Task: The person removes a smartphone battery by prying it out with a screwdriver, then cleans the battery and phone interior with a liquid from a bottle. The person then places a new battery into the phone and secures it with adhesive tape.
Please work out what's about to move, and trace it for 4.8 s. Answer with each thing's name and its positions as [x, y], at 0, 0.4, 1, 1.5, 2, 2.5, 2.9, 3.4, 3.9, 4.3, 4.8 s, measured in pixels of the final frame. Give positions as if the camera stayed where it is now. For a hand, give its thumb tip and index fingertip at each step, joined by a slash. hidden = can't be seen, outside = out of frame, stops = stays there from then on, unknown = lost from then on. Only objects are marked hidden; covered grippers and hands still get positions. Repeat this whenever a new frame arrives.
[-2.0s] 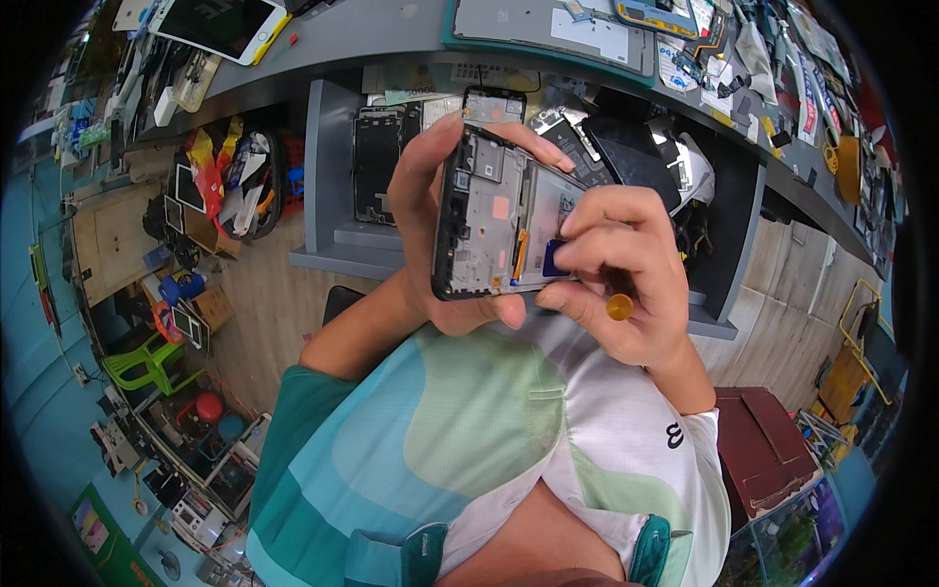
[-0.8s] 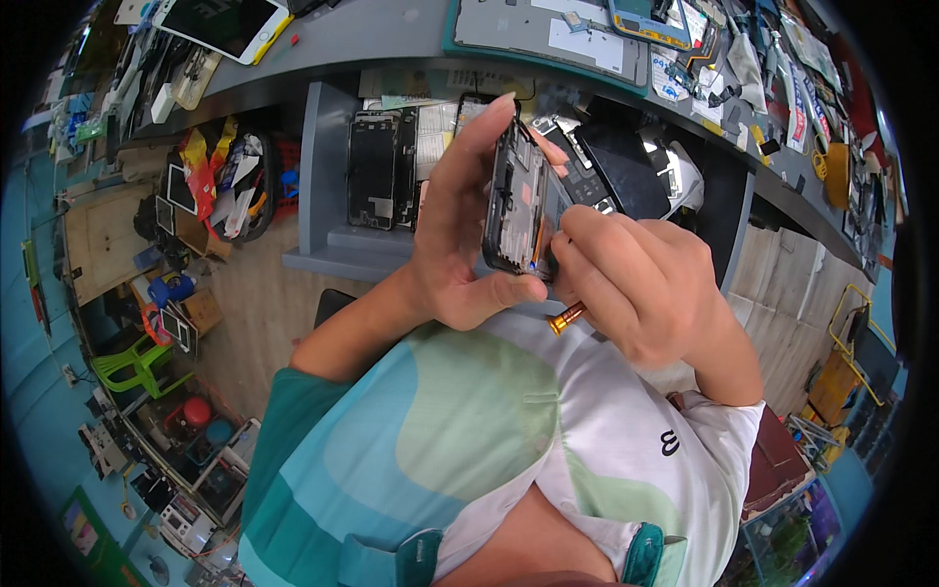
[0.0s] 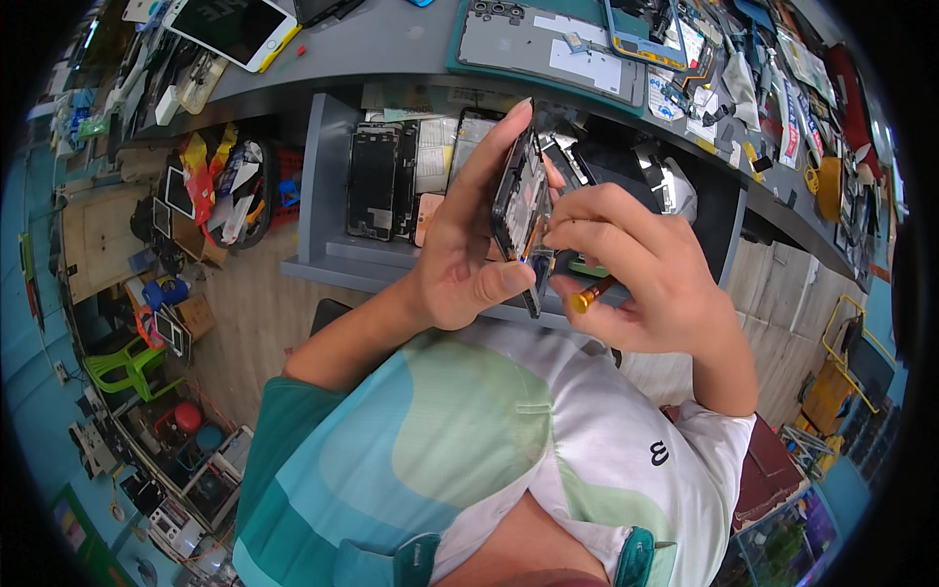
opened black smartphone frame: [522, 203] [531, 207] [528, 207] [516, 203] [515, 206] [524, 254] [507, 296] [505, 311] [506, 310] [459, 270] [474, 233]
grey Samsung phone battery: [538, 232] hidden hidden hidden hidden hidden [525, 309] [525, 322] [528, 321] [479, 293] [488, 261]
small screwdriver with gold cap: [596, 291] [591, 302] [608, 296] [583, 287] [572, 302] [565, 356] [588, 395] [593, 418] [601, 422] [724, 360] [770, 222]
clear plastic film with blue pull tab: [543, 261] [543, 262] [538, 278] [529, 275] [526, 281] [530, 305] [533, 324] [536, 348] [539, 347] [655, 304] [745, 171]
left hand: [534, 283]/[504, 108] [544, 280]/[525, 112] [535, 261]/[513, 108] [527, 247]/[502, 100] [532, 247]/[506, 107] [558, 333]/[522, 141] [543, 380]/[510, 187] [551, 387]/[505, 243] [553, 385]/[508, 254] [477, 305]/[423, 140] [423, 191]/[451, 103]
right hand: [578, 281]/[574, 248] [578, 281]/[572, 262] [571, 299]/[574, 272] [563, 284]/[555, 263] [550, 306]/[559, 284] [557, 344]/[554, 326] [554, 373]/[563, 366] [551, 390]/[567, 381] [561, 393]/[578, 389] [640, 319]/[685, 319] [748, 196]/[763, 202]

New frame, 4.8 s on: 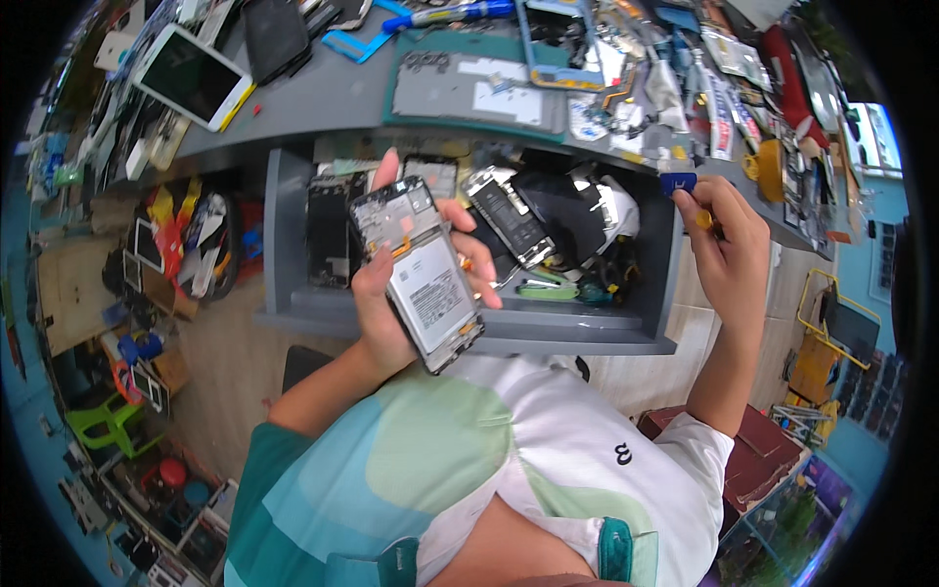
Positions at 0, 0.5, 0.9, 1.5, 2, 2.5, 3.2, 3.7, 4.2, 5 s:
opened black smartphone frame: [418, 271] [427, 268] [420, 261] stops
small screwdriver with gold cap: [706, 220] [718, 146] [762, 157] [758, 166] [746, 142] [749, 158] [754, 166] [743, 156] [743, 156] [736, 139]
clear plastic film with blue pull tab: [675, 178] [700, 146] [745, 153] hidden hidden hidden hidden [714, 176] [722, 199] [719, 182]
left hand: [368, 238]/[392, 154] [400, 246]/[414, 159] [394, 239]/[405, 150] [386, 227]/[401, 144] [408, 219]/[426, 144] [409, 221]/[430, 144] [393, 227]/[423, 149] [381, 222]/[410, 148] stops
right hand: [681, 200]/[696, 203] [704, 144]/[726, 154] [752, 158]/[752, 147] [747, 165]/[760, 151] [750, 159]/[750, 135] [744, 147]/[750, 135] [750, 158]/[754, 145] [729, 176]/[733, 175] [708, 187]/[713, 185] [735, 145]/[738, 143]

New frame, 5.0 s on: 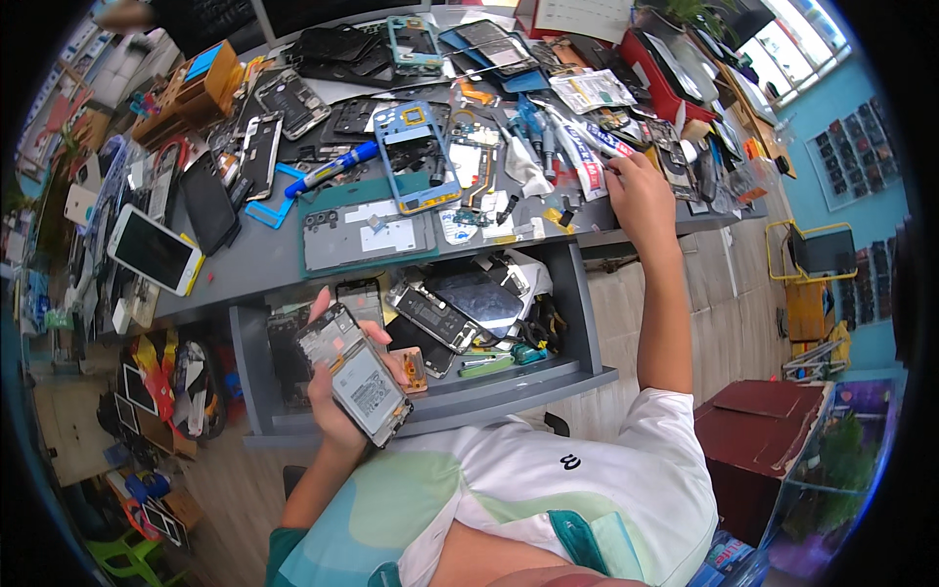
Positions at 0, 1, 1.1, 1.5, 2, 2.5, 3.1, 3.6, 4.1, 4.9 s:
opened black smartphone frame: [355, 373] [341, 360] [344, 351] [301, 367] [283, 386] [280, 393] [282, 388] [279, 389] stops
grey Samsung phone battery: [368, 390] [353, 374] [356, 364] [328, 375] [314, 392] [313, 396] [315, 393] [310, 394] stops
small screwdriver with gold cap: [610, 164] [634, 167] [633, 196] [484, 365] [425, 410] [415, 411] [412, 413] [393, 422] [372, 418] [370, 419]
left hand: [314, 356]/[325, 291] [282, 332]/[311, 263] [271, 326]/[305, 251] [224, 413]/[216, 279] [237, 470]/[179, 333] [257, 483]/[179, 342] [261, 483]/[181, 340] [255, 472]/[191, 334] [243, 449]/[196, 324] [248, 444]/[198, 325]
right hand: [611, 171]/[615, 166] [667, 153]/[642, 140] [662, 183]/[644, 158] [503, 361]/[518, 323] [434, 420]/[438, 398] [418, 423]/[417, 412] [420, 426]/[413, 423] [410, 443]/[414, 440] [400, 444]/[419, 436] [404, 436]/[413, 431]

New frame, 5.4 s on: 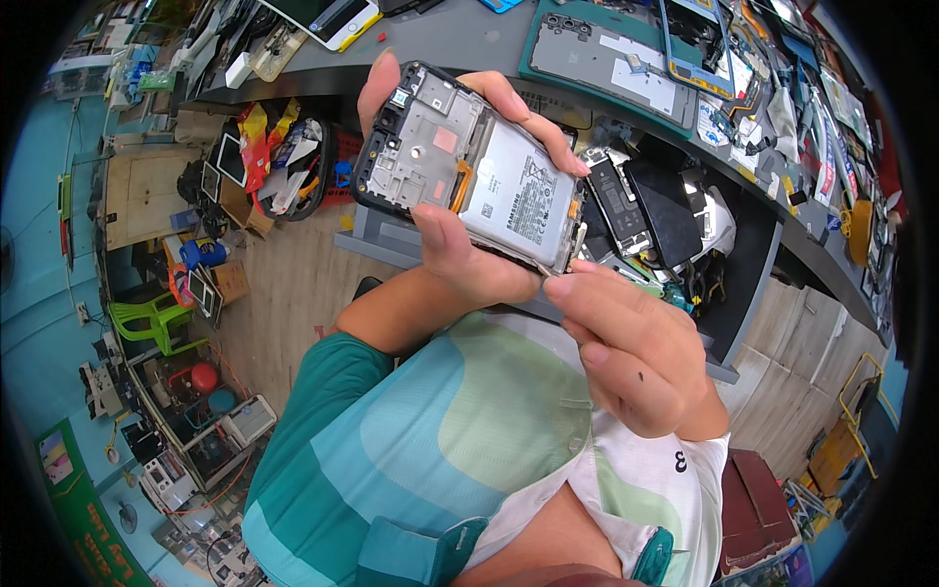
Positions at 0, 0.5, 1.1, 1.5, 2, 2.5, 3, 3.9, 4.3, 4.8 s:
opened black smartphone frame: [472, 167] [480, 168] [479, 178] [478, 167] [484, 168] [479, 160] [478, 157] [481, 157] [487, 172] [514, 196]
grey Samsung phone battery: [519, 192] [515, 196] [514, 204] [517, 192] [518, 194] [516, 184] [517, 189] [521, 182] [520, 196] [544, 225]
small screwdriver with gold cap: [550, 274] [563, 274] [567, 273] [564, 276] [571, 272] [559, 273] [559, 268] [554, 253] [560, 276] [613, 279]
left hand: [388, 224]/[378, 52] [417, 222]/[406, 47] [449, 195]/[414, 66] [449, 172]/[412, 63] [452, 171]/[415, 65] [458, 158]/[410, 70] [465, 153]/[408, 74] [458, 143]/[399, 78] [424, 181]/[419, 56] [443, 229]/[498, 52]
right hand: [565, 348]/[595, 339] [582, 309]/[614, 319] [587, 301]/[616, 314] [578, 300]/[597, 319] [583, 291]/[605, 309] [569, 298]/[591, 308] [571, 287]/[593, 300] [562, 298]/[591, 304] [584, 311]/[605, 311] [593, 289]/[640, 271]

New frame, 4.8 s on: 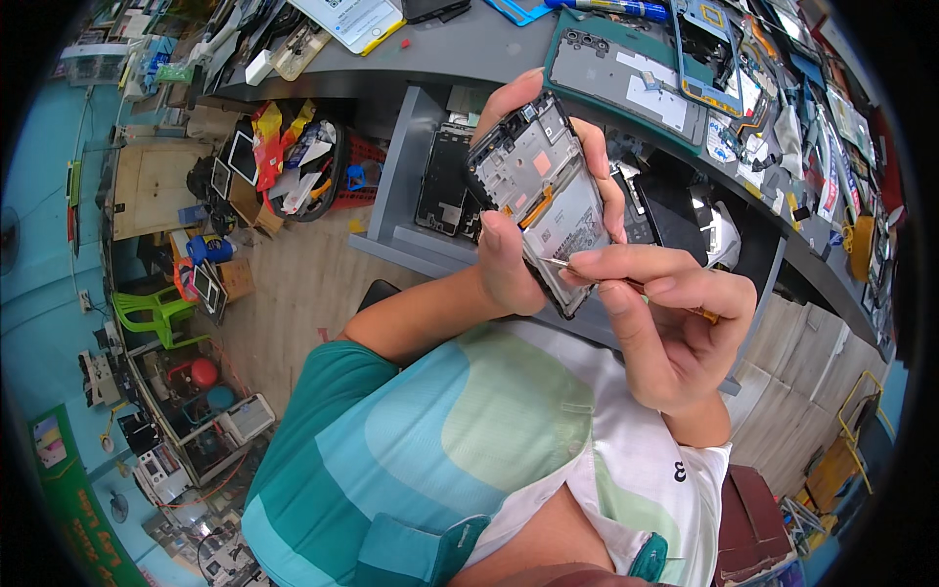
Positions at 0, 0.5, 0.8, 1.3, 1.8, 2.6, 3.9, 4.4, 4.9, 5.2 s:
opened black smartphone frame: [540, 201] [539, 204] [529, 192] [529, 194] [532, 206] [530, 203] [534, 191] [541, 179] [552, 183] [549, 186]
grey Samsung phone battery: [566, 230] [567, 230] [562, 222] [560, 221] [561, 227] [561, 230] [567, 215] [579, 193] [593, 199] [590, 196]
small screwdriver with gold cap: [628, 285] [577, 279] [549, 275] [549, 272] [611, 290] [657, 300] [561, 261] [584, 275] [587, 244] [579, 237]
left hand: [477, 227]/[527, 64] [482, 265]/[510, 73] [468, 262]/[483, 75] [477, 270]/[484, 87] [481, 277]/[484, 96] [451, 254]/[488, 80] [530, 250]/[475, 93] [575, 205]/[464, 95] [564, 210]/[492, 101] [555, 215]/[497, 109]
right hand: [608, 294]/[654, 277] [588, 319]/[618, 315] [566, 337]/[602, 343] [575, 326]/[608, 329] [601, 308]/[621, 312] [623, 311]/[680, 302] [584, 326]/[607, 338] [597, 303]/[611, 317] [593, 306]/[595, 293] [587, 305]/[591, 294]

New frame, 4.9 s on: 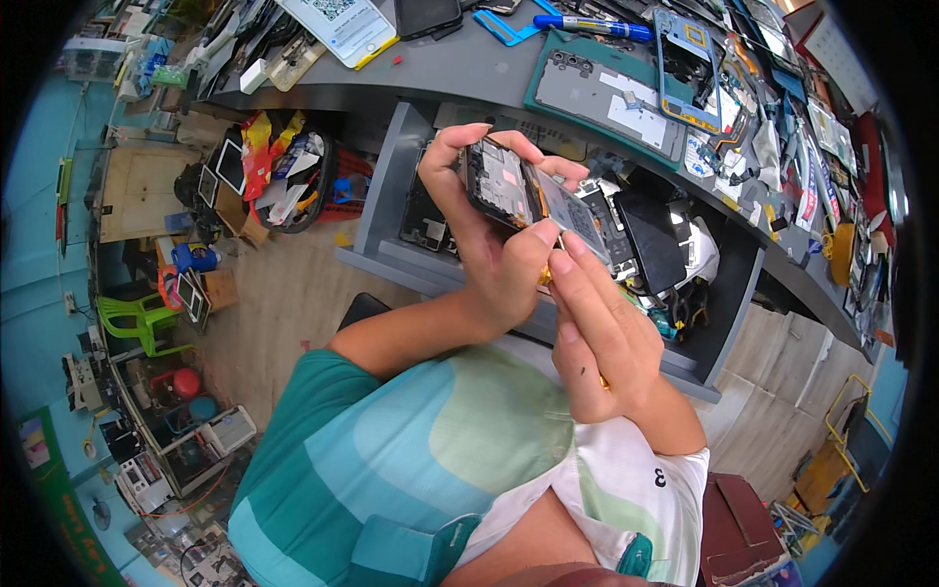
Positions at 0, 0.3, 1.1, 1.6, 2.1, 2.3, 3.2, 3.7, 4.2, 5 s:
opened black smartphone frame: [531, 200] [529, 202] [507, 191] [504, 186] [511, 183] [513, 183] [509, 180] [511, 180] [513, 181] [529, 221]
grey Samsung phone battery: [571, 214] [568, 211] [546, 204] [544, 199] [552, 198] [553, 198] [550, 193] [553, 194] [557, 191] [598, 205]
small screwdriver with gold cap: [565, 257] [557, 250] [619, 281] [574, 263] [573, 256] [574, 256] [576, 273] [596, 309] [591, 310] hidden
left hand: [542, 224]/[476, 121] [534, 230]/[480, 129] [496, 210]/[475, 121] [494, 202]/[473, 125] [502, 190]/[476, 126] [505, 188]/[476, 127] [509, 178]/[468, 123] [508, 176]/[469, 125] [517, 173]/[469, 128] [550, 195]/[521, 121]
right hand: [571, 316]/[573, 303] [566, 315]/[569, 304] [597, 279]/[613, 289] [562, 299]/[576, 314] [560, 291]/[570, 310] [560, 291]/[571, 310] [574, 275]/[589, 285] [578, 277]/[589, 299] [577, 275]/[585, 296] [651, 230]/[659, 198]

